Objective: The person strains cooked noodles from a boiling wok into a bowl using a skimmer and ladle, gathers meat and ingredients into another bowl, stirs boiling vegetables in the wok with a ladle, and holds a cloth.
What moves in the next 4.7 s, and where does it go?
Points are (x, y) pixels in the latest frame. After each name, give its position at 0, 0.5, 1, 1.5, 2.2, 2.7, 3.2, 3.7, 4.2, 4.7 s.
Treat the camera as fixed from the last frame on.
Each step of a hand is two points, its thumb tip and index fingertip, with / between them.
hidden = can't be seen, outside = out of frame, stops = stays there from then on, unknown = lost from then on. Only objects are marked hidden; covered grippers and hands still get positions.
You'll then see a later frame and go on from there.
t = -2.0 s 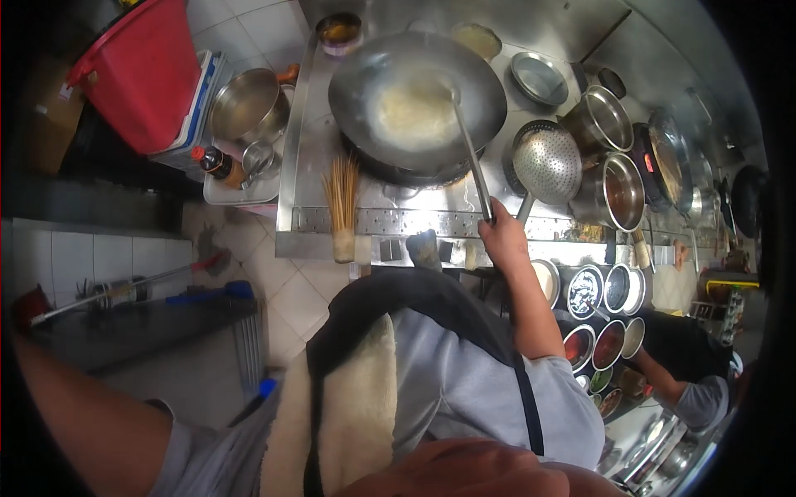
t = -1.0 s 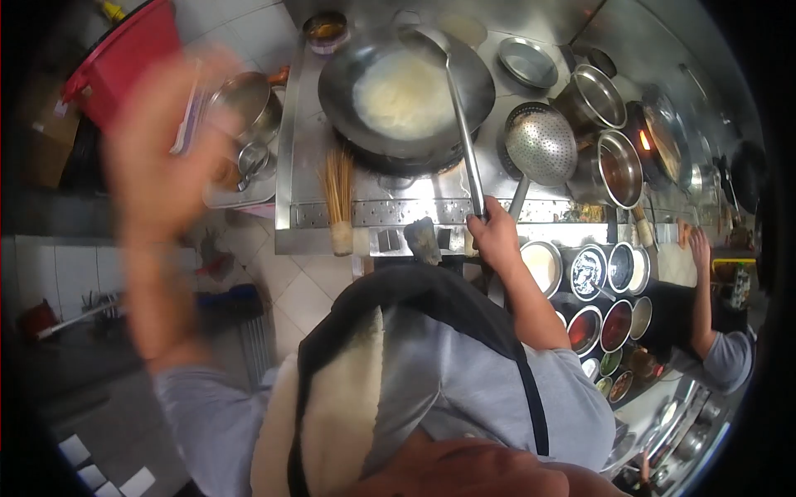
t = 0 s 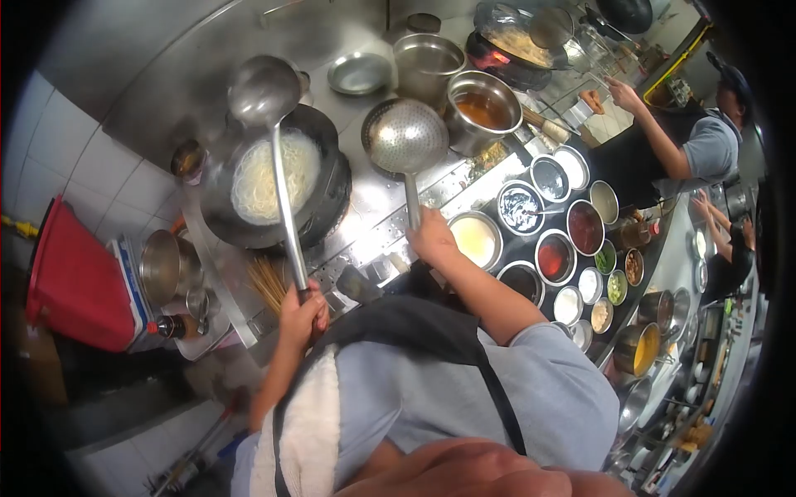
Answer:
long-handled steel ladle: (265, 92) (208, 152) (196, 192) (181, 210) (169, 204) (174, 188) (196, 168) (200, 167) (206, 149) (186, 169)
perforated metal skimmer: (407, 139) (403, 138) (319, 86) (267, 124) (262, 139) (277, 133) (274, 118) (282, 115) (281, 105) (263, 140)
left hand: (319, 296)/(315, 285) (290, 317)/(286, 308) (254, 336)/(249, 333) (258, 345)/(252, 339) (251, 335)/(245, 330) (242, 326)/(235, 323) (226, 301)/(218, 296) (222, 300)/(213, 295) (211, 285)/(203, 279) (221, 303)/(213, 299)
right hand: (405, 228)/(418, 206) (405, 220)/(404, 221) (382, 192)/(387, 171) (340, 161)/(334, 147) (330, 147)/(319, 133) (359, 142)/(341, 125) (349, 140)/(345, 123) (361, 149)/(354, 128) (353, 132)/(350, 115) (344, 151)/(334, 134)

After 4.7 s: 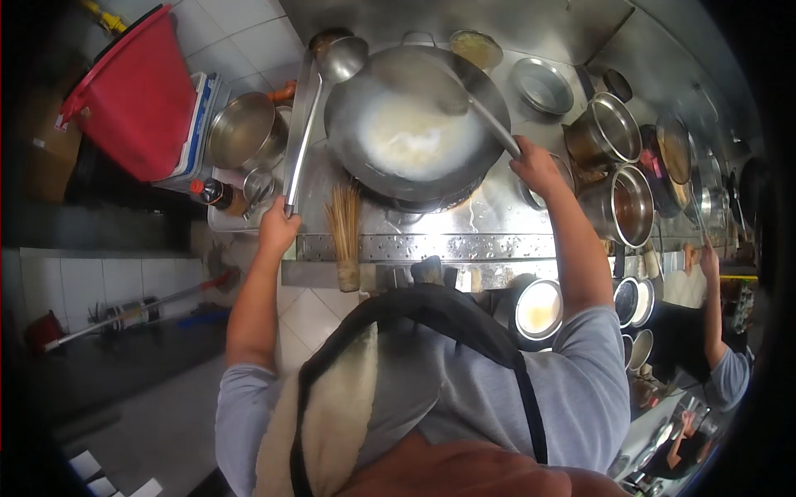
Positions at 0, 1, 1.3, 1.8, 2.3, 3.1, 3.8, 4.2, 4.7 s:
long-handled steel ladle: (342, 60) (377, 89) (373, 104) (342, 51) (308, 63) (398, 84) (384, 45) (355, 49) (407, 93)
perforated metal skimmer: (429, 82) (451, 123) (413, 137) (406, 124) (433, 122) (441, 140) (442, 151) (447, 118) (475, 115)
pale yellow noodles: (412, 134) (412, 134) (402, 135) (396, 115) (427, 118) (433, 136) (432, 145) (440, 118) (463, 114)
left hand: (295, 215)/(287, 205) (288, 223)/(285, 210) (319, 258)/(315, 249) (336, 251)/(333, 240) (319, 244)/(316, 231) (340, 240)/(346, 229) (332, 251)/(331, 237) (328, 274)/(324, 260) (354, 262)/(357, 251)
right hand: (515, 164)/(515, 140) (518, 189)/(521, 188) (472, 203)/(475, 203) (454, 210)/(453, 208) (470, 231)/(470, 226) (509, 264)/(503, 253) (496, 259)/(494, 253) (486, 236)/(483, 226) (533, 248)/(532, 239)

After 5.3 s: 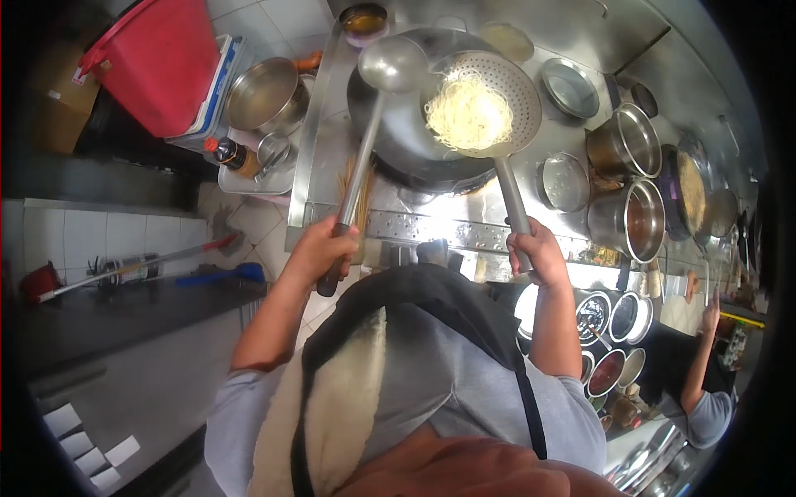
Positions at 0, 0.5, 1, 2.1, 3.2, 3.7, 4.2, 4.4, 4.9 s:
long-handled steel ladle: (393, 65) (423, 67) (375, 52) (450, 79) (409, 37) (439, 44) (464, 51) (474, 65) (412, 115)
perforated metal skimmer: (488, 114) (466, 113) (492, 57) (482, 106) (568, 186) stops
pale yellow noodles: (469, 114) (451, 113) (471, 52) (473, 112) (564, 180) stops
left hand: (356, 243)/(354, 232) (364, 263)/(361, 251) (351, 235)/(352, 225) (364, 265)/(362, 254) (398, 223)/(393, 213) (410, 217)/(410, 212) (456, 267)/(453, 261) (412, 263)/(409, 265) (365, 278)/(361, 279)
right hand: (515, 238)/(508, 225) (489, 220)/(482, 211) (515, 183)/(510, 170) (484, 201)/(475, 195) (533, 250)/(541, 246) (483, 235)/(483, 228) (501, 204)/(509, 191) (522, 196)/(532, 179) (490, 220)/(483, 219)

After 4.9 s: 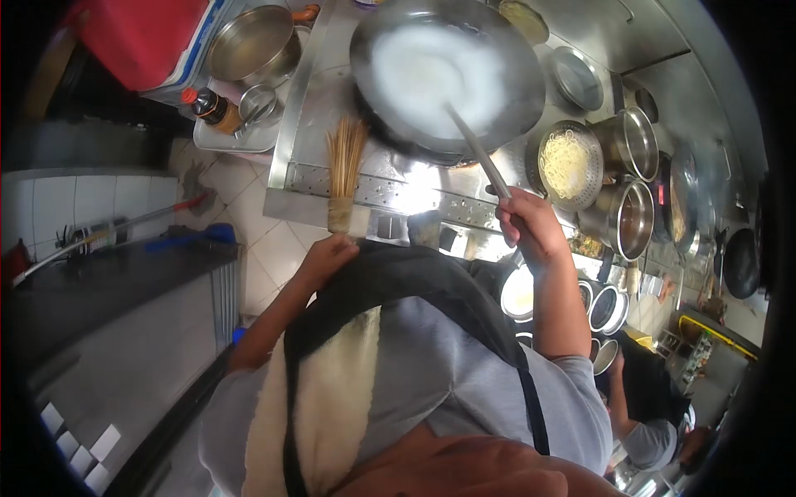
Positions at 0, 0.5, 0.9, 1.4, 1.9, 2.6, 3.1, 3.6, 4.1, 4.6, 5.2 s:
long-handled steel ladle: (433, 80) (456, 89) (491, 91) (510, 89) (537, 85) (564, 68) (522, 36) (520, 22) (465, 71) (465, 84) (518, 44)
perforated metal skimmer: (568, 170) (568, 170) (568, 170) (568, 170) (575, 172) (584, 160) (461, 79) (424, 65) (391, 27) (375, 25) (421, 58)
pale yellow noodles: (563, 165) (563, 165) (563, 165) (563, 165) (571, 164) (580, 153) (454, 75) (422, 60) (388, 26) (371, 21) (419, 56)
left hand: (356, 250)/(351, 251) (358, 248)/(353, 247) (448, 212)/(456, 225) (462, 232)/(466, 236) (549, 264)/(546, 265) (534, 251)/(528, 250) (437, 187)/(431, 183) (411, 168)/(410, 167) (387, 138)/(385, 136) (367, 138)/(365, 137) (400, 162)/(397, 161)
right hand: (505, 203)/(495, 201) (522, 236)/(505, 221) (494, 214)/(485, 215) (494, 202)/(488, 211) (539, 207)/(531, 212) (606, 218)/(587, 206) (584, 218)/(571, 204) (550, 200)/(562, 166) (514, 195)/(505, 185) (536, 217)/(517, 205) (564, 204)/(555, 196)

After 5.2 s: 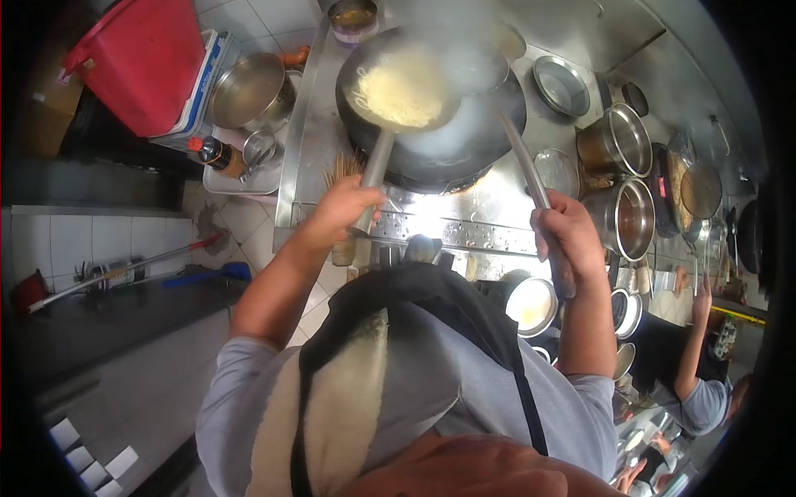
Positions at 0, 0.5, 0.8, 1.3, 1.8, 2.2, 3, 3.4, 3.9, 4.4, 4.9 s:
long-handled steel ladle: (474, 68) (463, 28) (489, 46) (432, 91) (452, 107) (475, 71) (500, 57) (476, 78) (427, 121) (440, 117) (474, 79)
perforated metal skimmer: (400, 93) (422, 85) (412, 72) (391, 38) (378, 56) (397, 80) (404, 72) (387, 55) (375, 58) (370, 69) (390, 69)
pale yellow noodles: (399, 91) (421, 84) (412, 72) (392, 36) (379, 54) (399, 81) (405, 73) (388, 54) (375, 57) (370, 67) (391, 68)
left hand: (383, 196)/(381, 194) (397, 189)/(397, 184) (385, 172)/(383, 170) (368, 135)/(365, 143) (361, 156)/(358, 160) (379, 178)/(375, 179) (383, 169)/(381, 166) (372, 154)/(368, 153) (362, 154)/(359, 156) (358, 168)/(354, 168) (373, 162)/(368, 163)
right hand: (538, 215)/(530, 208) (532, 216)/(542, 180) (534, 185)/(542, 155) (479, 202)/(477, 201) (527, 221)/(508, 211) (550, 219)/(533, 202) (541, 204)/(549, 174) (521, 206)/(524, 182) (510, 228)/(496, 223) (542, 243)/(518, 233) (570, 216)/(545, 203)

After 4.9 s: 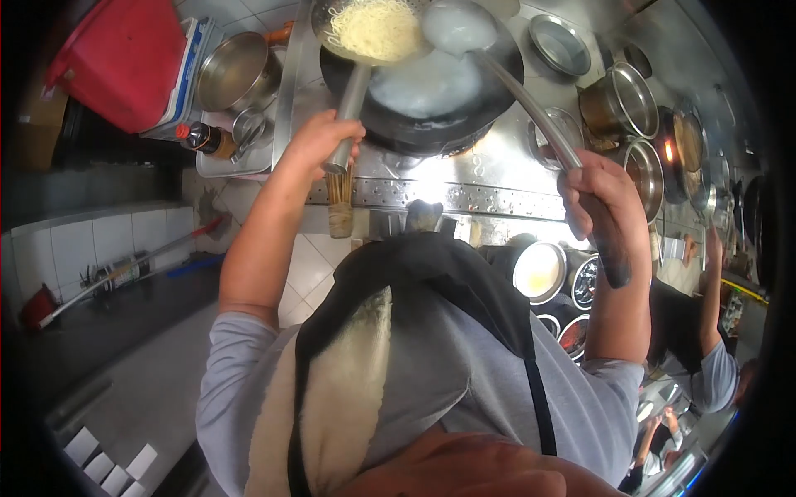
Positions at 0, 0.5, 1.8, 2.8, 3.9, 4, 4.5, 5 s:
long-handled steel ladle: (459, 27) (499, 10) (632, 113) (584, 43) (598, 23) (581, 36) (564, 43) (525, 23)
perforated metal skimmer: (372, 30) (407, 17) (576, 138) (560, 145) stops
pale yellow noodles: (373, 29) (403, 14) (570, 133) (557, 141) stops
left hand: (361, 127)/(356, 129) (372, 109)/(375, 110) (534, 224)/(526, 213) (413, 244)/(421, 242) (359, 256)/(359, 256) (361, 262)/(359, 261) (394, 231)/(393, 222) (425, 181)/(434, 165)
right hand: (578, 174)/(549, 160) (548, 145)/(544, 146) (578, 264)/(582, 259) (549, 205)/(549, 203) (605, 98)/(606, 100) (587, 97)/(587, 104) (601, 101)/(589, 99) (582, 160)/(570, 144)

